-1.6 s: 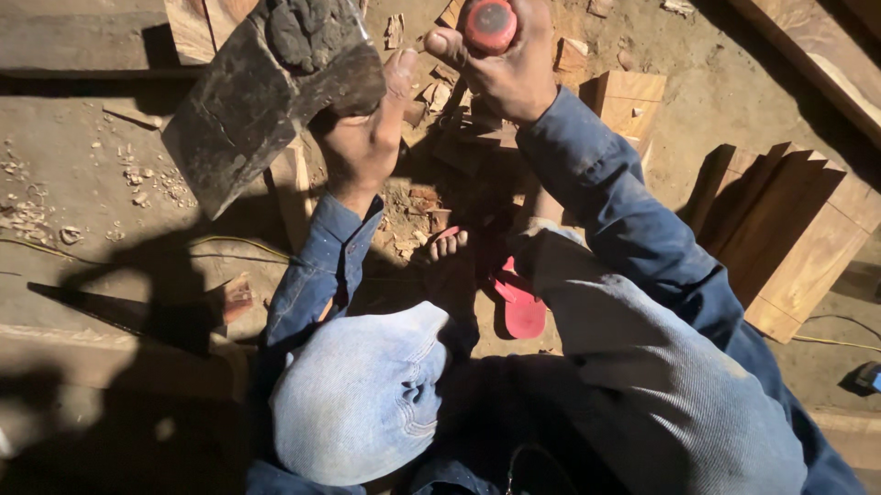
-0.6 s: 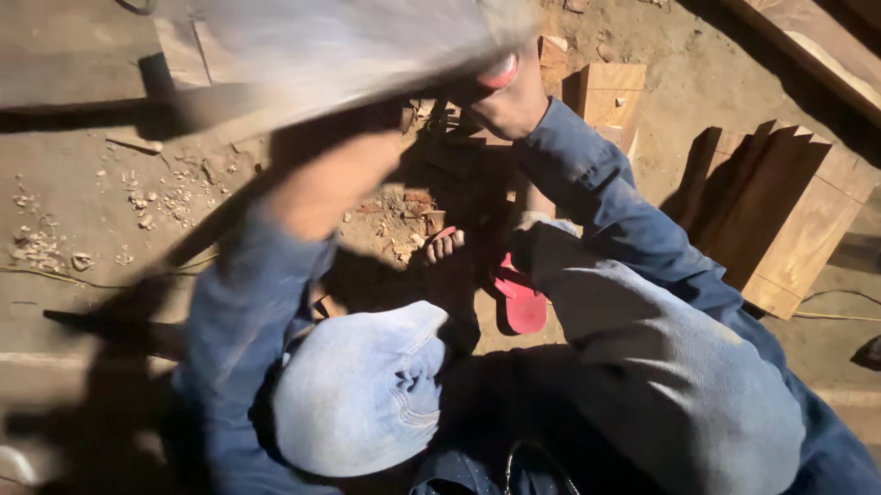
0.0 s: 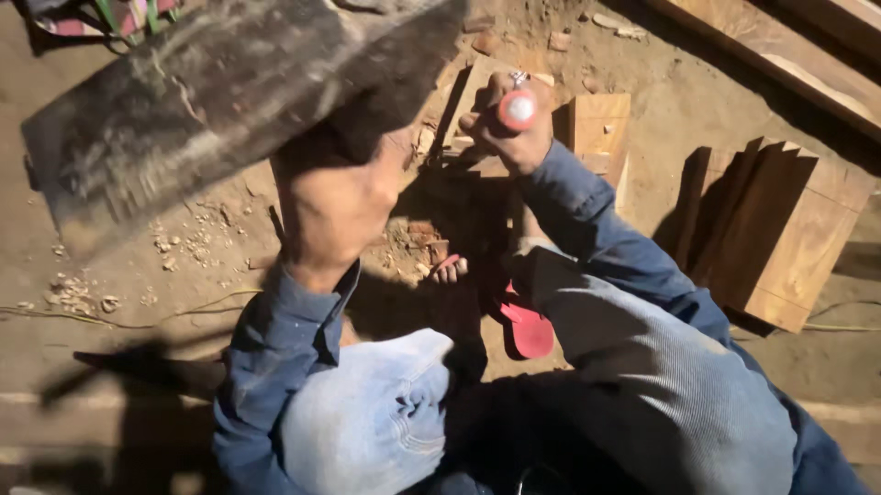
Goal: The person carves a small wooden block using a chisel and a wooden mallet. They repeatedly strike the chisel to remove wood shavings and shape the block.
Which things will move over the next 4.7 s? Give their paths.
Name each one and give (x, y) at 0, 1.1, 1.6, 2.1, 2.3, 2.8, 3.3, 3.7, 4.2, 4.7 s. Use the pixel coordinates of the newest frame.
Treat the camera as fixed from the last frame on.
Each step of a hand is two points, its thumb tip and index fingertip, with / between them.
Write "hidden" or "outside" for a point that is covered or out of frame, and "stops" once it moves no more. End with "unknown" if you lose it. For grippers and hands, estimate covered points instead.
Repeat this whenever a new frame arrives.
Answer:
metal-headed adze with dark wooden handle: (275, 96) (387, 139) (268, 162) (308, 170) (309, 176) (320, 165) (337, 147) (340, 203) (314, 213) (311, 239)
chisel with red handle: (516, 110) hidden (583, 72) (567, 82) stops
small notched wooden block: (512, 165) (512, 165) (512, 165) (512, 165) (512, 165) (519, 134) (527, 141) (533, 140) (529, 142) (521, 161)
left hand: (391, 128)/(387, 132) (419, 194)/(415, 190) (368, 130)/(357, 153) (403, 141)/(411, 125) (409, 145)/(415, 132) (414, 138)/(418, 124) (419, 140)/(420, 124) (417, 165)/(414, 152) (394, 169)/(389, 156) (395, 173)/(390, 162)
right hand: (465, 133)/(482, 125) (460, 121)/(460, 90) (656, 30)/(645, 33) (479, 118)/(482, 89) (504, 100)/(489, 75) (537, 136)/(531, 95) (550, 138)/(539, 97) (464, 129)/(452, 105) (462, 126)/(463, 113) (531, 141)/(536, 141)

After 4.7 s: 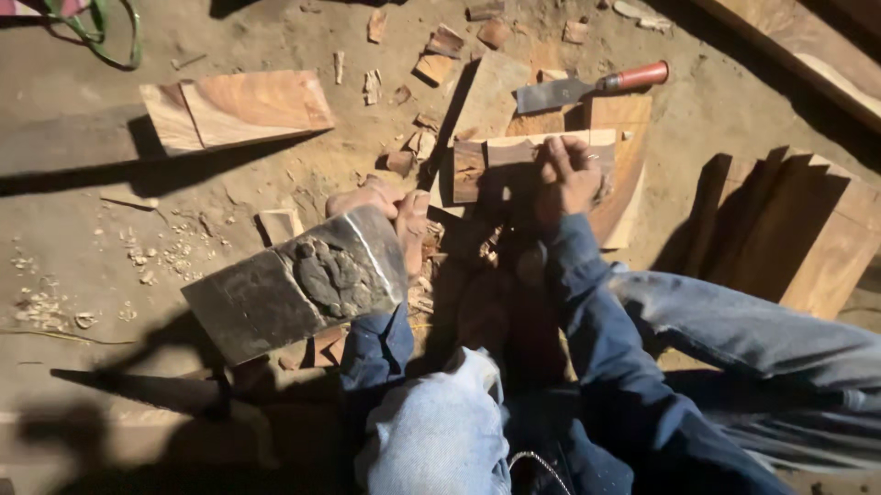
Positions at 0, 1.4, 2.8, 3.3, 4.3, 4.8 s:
metal-headed adze with dark wooden handle: (310, 282) (305, 212) (494, 125) (489, 114) (487, 133) (489, 147)
small notched wooden block: (531, 165) (553, 161) (554, 171) stops
left hand: (403, 203)/(396, 189) (416, 195)/(409, 187) (484, 213)/(481, 196) (476, 210)/(463, 194) (477, 196)/(466, 198) (482, 199)/(461, 183)
right hand: (544, 145)/(548, 144) (565, 163)/(551, 121) (553, 188)/(552, 132) (558, 175)/(551, 130) stops

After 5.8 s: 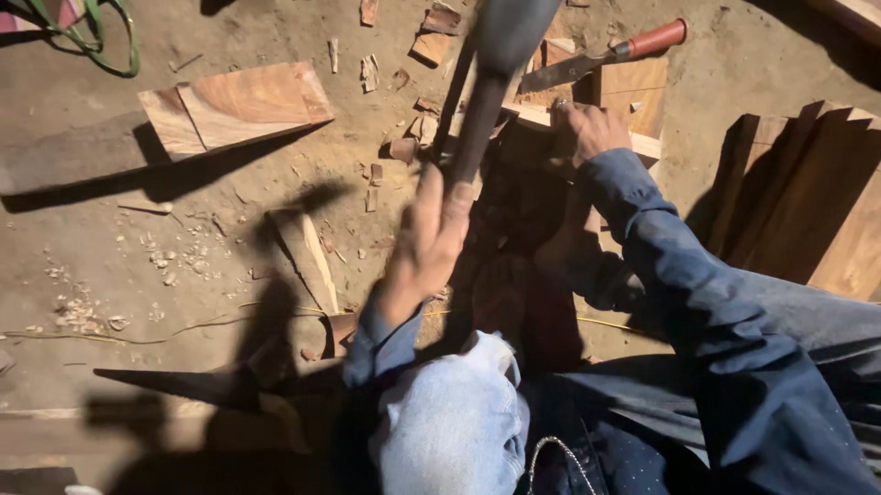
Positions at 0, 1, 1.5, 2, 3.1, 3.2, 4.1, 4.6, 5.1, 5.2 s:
metal-headed adze with dark wooden handle: (490, 85) (464, 102) (483, 81) (472, 81) (499, 61) (489, 69) (514, 71) (470, 89) (488, 144) (486, 96)
left hand: (464, 186)/(457, 194) (453, 199)/(459, 200) (472, 182)/(484, 183) (466, 181)/(480, 187) (471, 189)/(480, 194) (469, 200)/(482, 199) (486, 176)/(484, 179) (470, 178)/(472, 181) (479, 188)/(475, 185) (470, 186)/(468, 181)
right hand: (547, 163)/(564, 100) (549, 162)/(565, 96) (559, 150)/(564, 92) (553, 159)/(568, 96) stops

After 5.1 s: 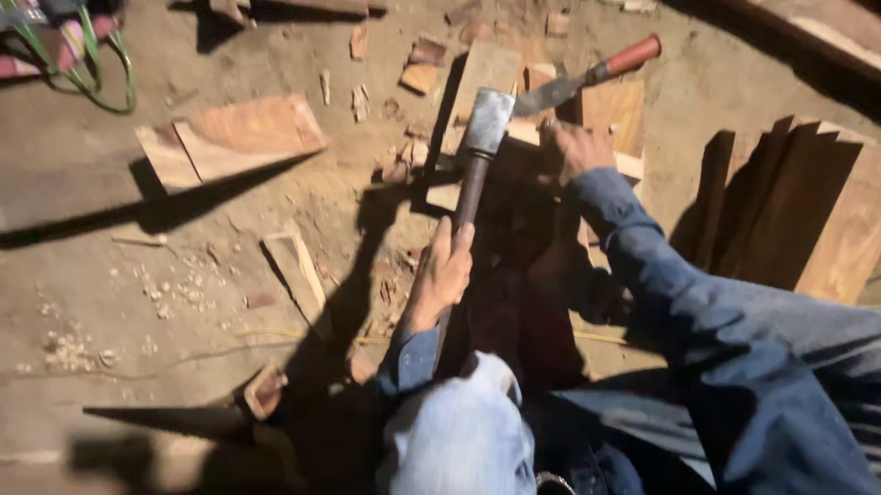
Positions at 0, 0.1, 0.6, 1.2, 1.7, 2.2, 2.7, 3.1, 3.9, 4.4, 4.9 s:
metal-headed adze with dark wooden handle: (476, 168) (472, 122) (483, 128) (491, 111) (460, 168) (444, 193) (437, 211) (442, 211) (439, 225) (439, 223) (438, 184)
small notched wooden block: (557, 154) (559, 153) (559, 155) (558, 154) (562, 149) (543, 144) (546, 145) (542, 132) (532, 145) (556, 159) (545, 156)
left hand: (470, 210)/(465, 208) (460, 208)/(458, 204) (474, 199)/(462, 200) (465, 206)/(457, 210) (445, 224)/(439, 223) (444, 256)/(455, 264) (444, 258)/(450, 264) (447, 253)/(451, 261) (442, 268)/(455, 271) (444, 268)/(455, 271) (442, 252)/(446, 251)
right hand: (537, 179)/(553, 114) (536, 177)/(553, 111) (536, 178)/(550, 115) (536, 178)/(549, 115) (536, 171)/(548, 109) (541, 156)/(547, 109) (554, 148)/(536, 91) (545, 145)/(555, 94) (535, 168)/(542, 129) (557, 143)/(552, 124) (546, 161)/(537, 125)

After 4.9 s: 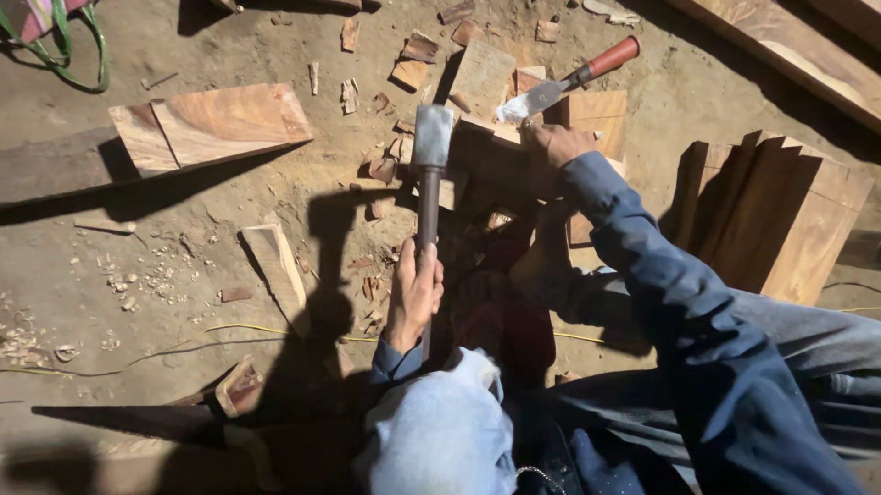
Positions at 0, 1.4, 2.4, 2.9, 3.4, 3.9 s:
metal-headed adze with dark wooden handle: (429, 179) (460, 101) (485, 110) (460, 108) (460, 104) (471, 107)
left hand: (432, 247)/(435, 248) (447, 213)/(460, 212) (462, 220)/(462, 215) (448, 216)/(450, 221) (446, 212)/(457, 212) (454, 213)/(459, 207)
right hand: (535, 162)/(527, 126) (545, 160)/(530, 118) (528, 179)/(534, 120) stops

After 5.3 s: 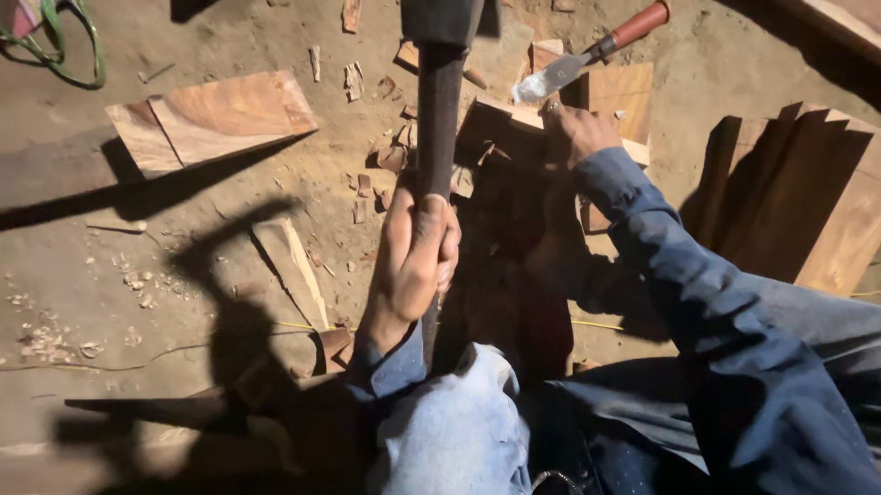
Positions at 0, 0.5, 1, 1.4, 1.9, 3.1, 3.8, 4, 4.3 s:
metal-headed adze with dark wooden handle: (440, 85) (459, 90) (492, 102) (482, 140) (478, 144) (482, 90) (489, 101) (484, 128) (491, 91)
left hand: (436, 207)/(441, 225) (449, 210)/(452, 222) (470, 205)/(473, 201) (471, 204)/(466, 200) (473, 206)/(470, 202) (455, 199)/(457, 199) (464, 202)/(467, 198) (472, 201)/(470, 199) (458, 201)/(455, 211)

